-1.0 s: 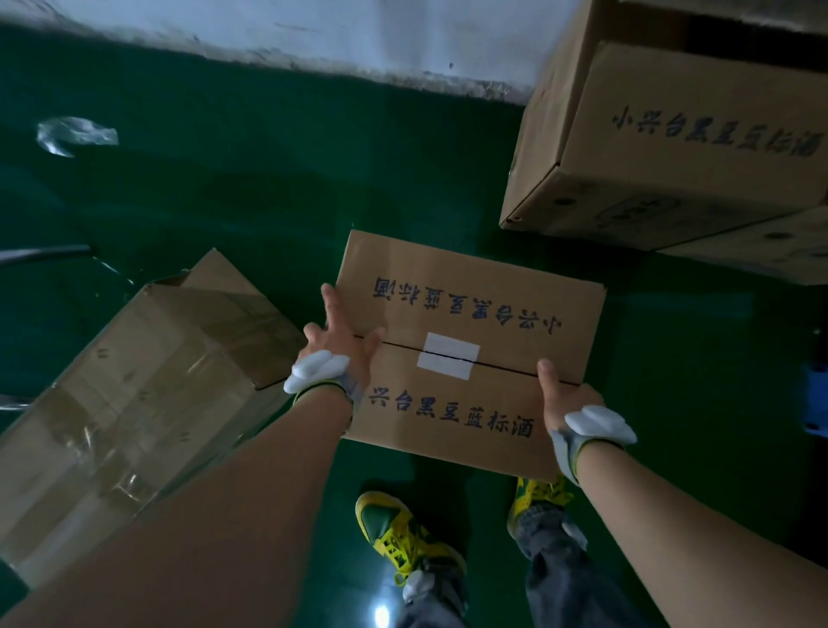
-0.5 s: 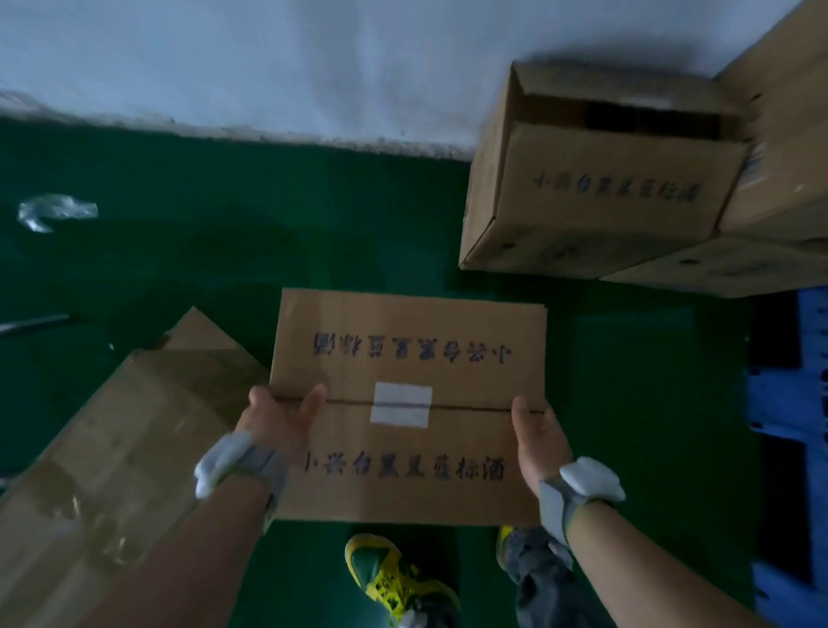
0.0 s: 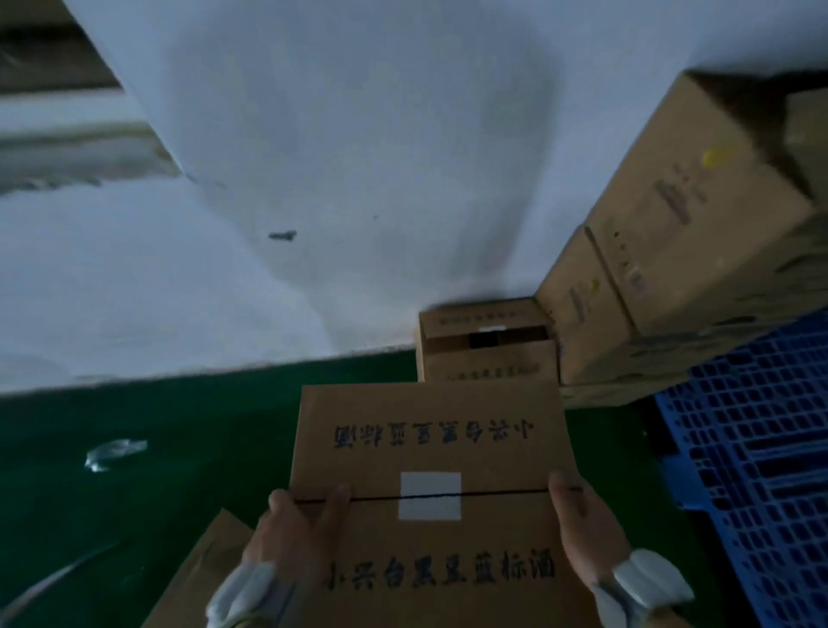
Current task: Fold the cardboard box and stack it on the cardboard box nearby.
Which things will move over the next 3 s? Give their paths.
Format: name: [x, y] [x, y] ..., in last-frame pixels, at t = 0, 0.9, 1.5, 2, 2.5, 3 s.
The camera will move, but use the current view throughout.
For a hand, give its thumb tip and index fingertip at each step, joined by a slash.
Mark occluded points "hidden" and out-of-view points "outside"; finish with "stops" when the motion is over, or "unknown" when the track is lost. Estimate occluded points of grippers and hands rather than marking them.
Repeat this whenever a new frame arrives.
brown cardboard box with white label: [433, 499] [522, 268] [513, 275] [525, 272] [522, 279] [522, 271]
left hand: [342, 476]/[300, 513] [450, 265]/[413, 293] [459, 273]/[420, 294] [463, 276]/[430, 295] [460, 282]/[419, 285] [400, 343]/[385, 345]
right hand: [554, 466]/[550, 475] [603, 241]/[615, 260] [578, 256]/[608, 262] [534, 274]/[561, 257] [525, 278]/[551, 268] [471, 280]/[488, 263]

